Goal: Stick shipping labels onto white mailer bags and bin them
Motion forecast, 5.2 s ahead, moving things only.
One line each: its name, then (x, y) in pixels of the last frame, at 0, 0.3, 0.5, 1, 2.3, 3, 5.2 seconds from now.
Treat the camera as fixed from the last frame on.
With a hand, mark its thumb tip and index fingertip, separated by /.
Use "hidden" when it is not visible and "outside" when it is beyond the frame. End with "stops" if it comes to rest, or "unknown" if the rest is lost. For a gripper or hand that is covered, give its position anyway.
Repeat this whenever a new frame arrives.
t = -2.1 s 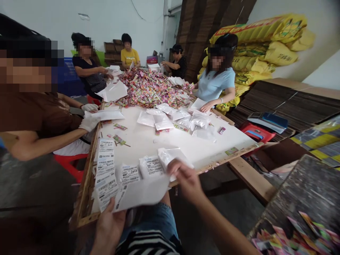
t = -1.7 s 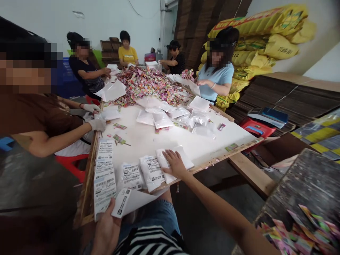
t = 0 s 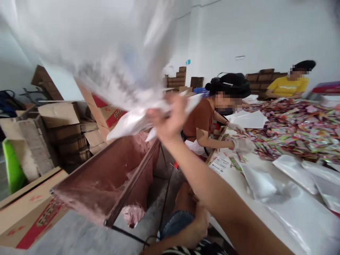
strip of shipping labels: hidden hidden (207, 185) (209, 183) (218, 178) (213, 183) hidden
bunch of white mailer bags: (266, 186) (266, 186) (271, 179) (288, 192) hidden (323, 235) (323, 235)

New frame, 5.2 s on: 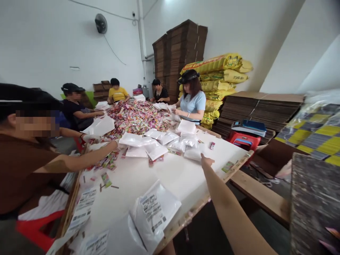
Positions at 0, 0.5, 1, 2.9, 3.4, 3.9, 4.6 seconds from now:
white mailer bag: (197, 154) (168, 193) hidden outside stops
white mailer bag: (188, 141) (188, 141) (188, 141) (172, 152) (162, 214) (164, 217) (164, 217)
shipping label: hidden hidden hidden hidden hidden outside (155, 212)
right hand: (199, 148)/(200, 151) (171, 203)/(171, 206) unknown

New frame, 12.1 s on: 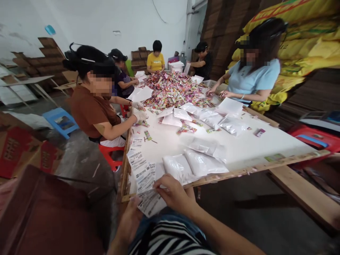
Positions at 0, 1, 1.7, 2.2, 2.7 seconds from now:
strip of shipping labels: (144, 181) (124, 179) (143, 183) (146, 177) (134, 184)
shipping label: (151, 202) (188, 151) (182, 168) (182, 164) (182, 164)
left hand: (139, 191)/(146, 187) (120, 195)/(119, 186) (148, 191)/(144, 180) (147, 187)/(152, 182) (132, 189)/(130, 179)
right hand: (156, 190)/(151, 190) (187, 149)/(186, 149) (182, 161)/(182, 157) (161, 195)/(158, 198) (182, 171)/(183, 176)

